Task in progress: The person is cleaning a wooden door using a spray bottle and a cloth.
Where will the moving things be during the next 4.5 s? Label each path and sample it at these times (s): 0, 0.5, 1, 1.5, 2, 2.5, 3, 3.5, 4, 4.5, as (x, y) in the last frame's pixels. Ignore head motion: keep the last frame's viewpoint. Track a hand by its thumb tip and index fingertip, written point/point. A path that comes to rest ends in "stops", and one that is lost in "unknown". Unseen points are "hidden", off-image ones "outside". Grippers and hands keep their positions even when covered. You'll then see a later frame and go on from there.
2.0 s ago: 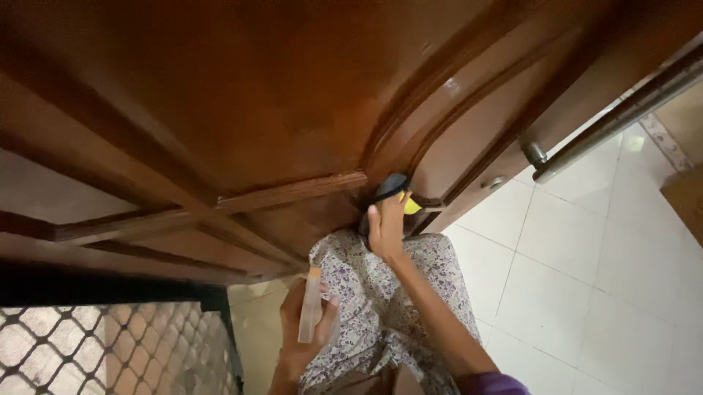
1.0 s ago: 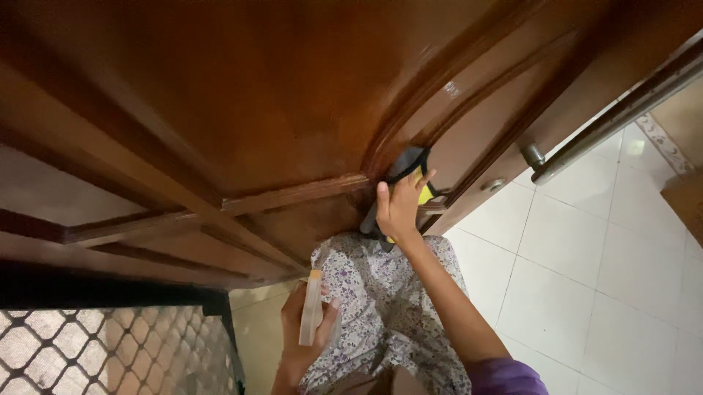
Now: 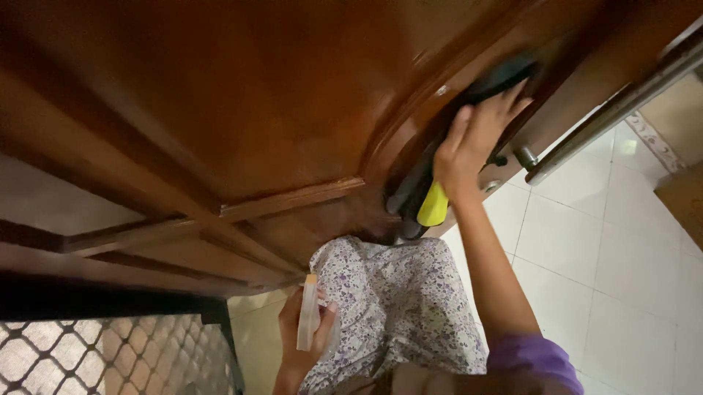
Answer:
yellow and gray cloth: (453, 145) (478, 128) (481, 124) (481, 126) (484, 131) (471, 151) (472, 142) (492, 129) (480, 144) (396, 200)
clear spray bottle with orange nozzle: (309, 315) (310, 315) (314, 315) (312, 313) (314, 314) (313, 316) (317, 315) (314, 316) (323, 311) (322, 313)
left hand: (333, 305)/(323, 296) (332, 305)/(323, 296) (337, 307)/(326, 299) (336, 304)/(325, 294) (337, 305)/(327, 296) (336, 307)/(326, 297) (341, 308)/(330, 296) (338, 308)/(326, 297) (348, 302)/(337, 293) (346, 302)/(334, 294)
right hand: (464, 110)/(490, 83) (505, 73)/(550, 47) (498, 69)/(545, 45) (498, 71)/(547, 49) (505, 80)/(554, 61) (472, 112)/(518, 90) (460, 107)/(498, 75) (549, 39)/(605, 4) (457, 120)/(488, 91) (378, 180)/(383, 168)

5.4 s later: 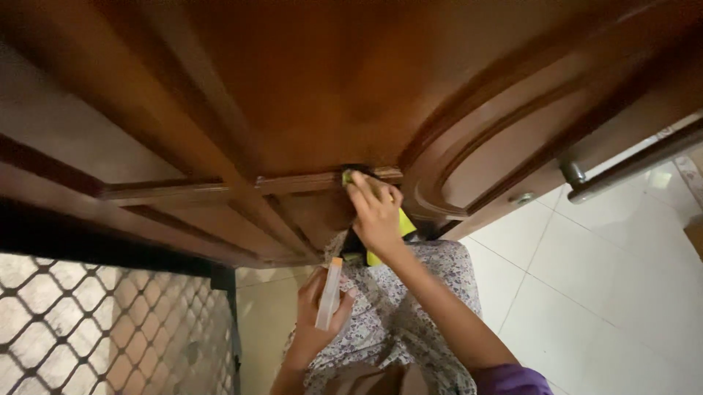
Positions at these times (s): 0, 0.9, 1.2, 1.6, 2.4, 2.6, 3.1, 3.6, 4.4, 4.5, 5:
yellow and gray cloth: (377, 217) (359, 222) (338, 226) (328, 228) (331, 230) (337, 226) (370, 225) (419, 138) (374, 176) (385, 164) (395, 189)
clear spray bottle with orange nozzle: (330, 296) (303, 298) (298, 300) (298, 301) (298, 301) (301, 298) (306, 298) (306, 301) (289, 298) (277, 296) (250, 256)
left hand: (354, 290)/(343, 283) (325, 293)/(314, 284) (319, 292)/(310, 286) (322, 295)/(310, 286) (321, 293)/(310, 285) (324, 291)/(314, 285) (329, 292)/(317, 286) (329, 296)/(319, 286) (311, 288)/(301, 280) (301, 283)/(288, 282) (275, 238)/(258, 233)
right hand: (362, 211)/(350, 185) (337, 218)/(322, 191) (298, 231)/(280, 201) (300, 225)/(278, 198) (307, 229)/(290, 193) (352, 220)/(340, 187) (406, 198)/(402, 171) (375, 133)/(380, 92) (333, 166)/(358, 143) (350, 150)/(390, 120) (368, 170)/(383, 152)

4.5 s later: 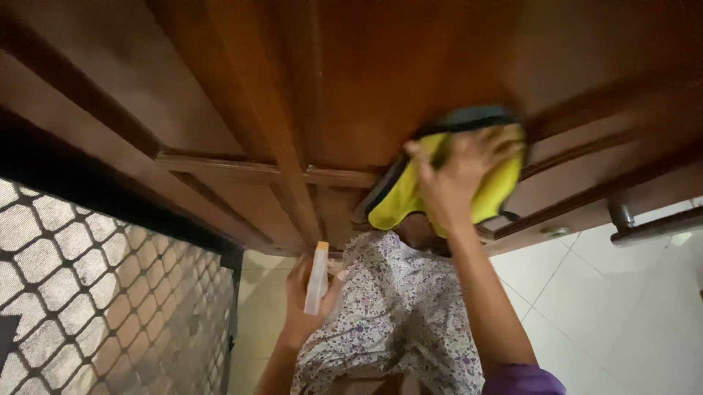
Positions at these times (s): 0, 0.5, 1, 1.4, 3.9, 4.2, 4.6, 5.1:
yellow and gray cloth: (448, 173) (445, 200) (448, 199) (449, 202) hidden (299, 125) (331, 178) (335, 196)
clear spray bottle with orange nozzle: (317, 282) (306, 238) (352, 182) (342, 205) (302, 261) (293, 263) (291, 266) (297, 266)
left hand: (342, 274)/(330, 270) (333, 225)/(318, 217) (384, 168)/(366, 164) (371, 194)/(355, 186) (326, 254)/(315, 245) (319, 253)/(305, 246) (317, 254)/(304, 248) (324, 255)/(311, 246)
right hand: (414, 153)/(465, 131) (420, 177)/(440, 162) (421, 182)/(434, 163) (420, 184)/(433, 164) unknown

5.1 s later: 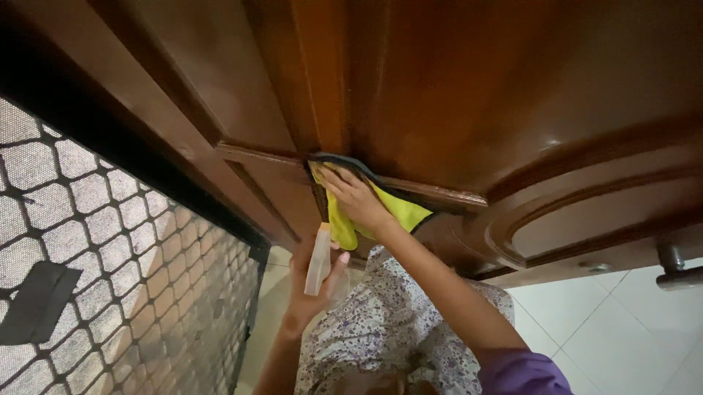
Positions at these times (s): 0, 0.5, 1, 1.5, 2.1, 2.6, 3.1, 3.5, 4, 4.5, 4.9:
yellow and gray cloth: (360, 203) (361, 206) (363, 210) (382, 215) (421, 224) (423, 226) (362, 217) (404, 224) (360, 217) (497, 217) (483, 218)
right hand: (343, 203)/(321, 175) (334, 200)/(321, 185) (345, 208)/(327, 194) (367, 210)/(359, 198) (435, 222)/(436, 205) (410, 222)/(410, 206) (374, 216)/(367, 198) (383, 220)/(381, 195) (385, 214)/(380, 199) (525, 212)/(548, 194) (443, 187)/(461, 177)

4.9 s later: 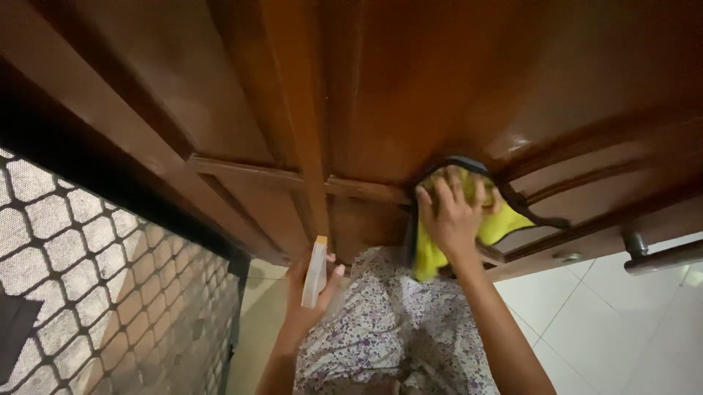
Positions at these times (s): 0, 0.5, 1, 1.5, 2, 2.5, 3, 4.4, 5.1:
yellow and gray cloth: (464, 216) (412, 190) (413, 171) (376, 211) (372, 219) (413, 224) (466, 195) (389, 188) (416, 54)
right hand: (423, 188)/(440, 178) (388, 149)/(422, 117) (366, 130)/(395, 96) (352, 194)/(348, 174) (361, 214)/(348, 189) (423, 215)/(421, 202) (425, 155)/(433, 136) (357, 154)/(355, 121) outside

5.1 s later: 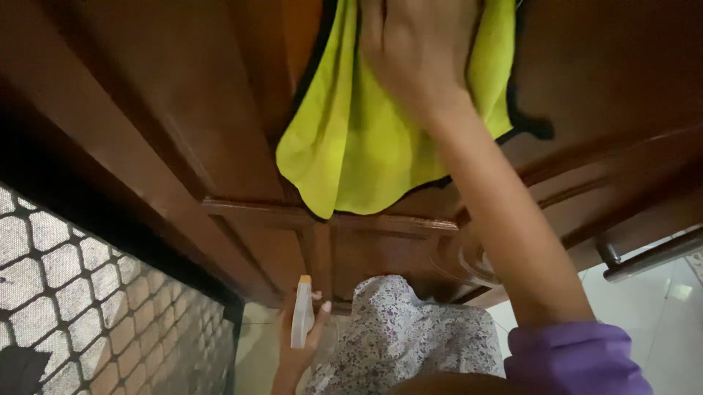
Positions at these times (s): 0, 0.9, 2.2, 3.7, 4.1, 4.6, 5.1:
yellow and gray cloth: (395, 99) (578, 134) (636, 166) (654, 168) (625, 156) (517, 121) hidden
clear spray bottle with orange nozzle: (302, 314) (329, 314) (344, 310) (339, 313) (337, 314) (334, 320) (324, 322)
left hand: (327, 304)/(316, 298) (353, 308)/(344, 300) (368, 305)/(357, 295) (363, 308)/(353, 299) (361, 312)/(352, 304) (359, 313)/(349, 308) (350, 316)/(340, 308)
right hand: outside (627, 82)/(631, 74) outside (702, 92)/outside (670, 70)/outside (431, 39)/outside unknown

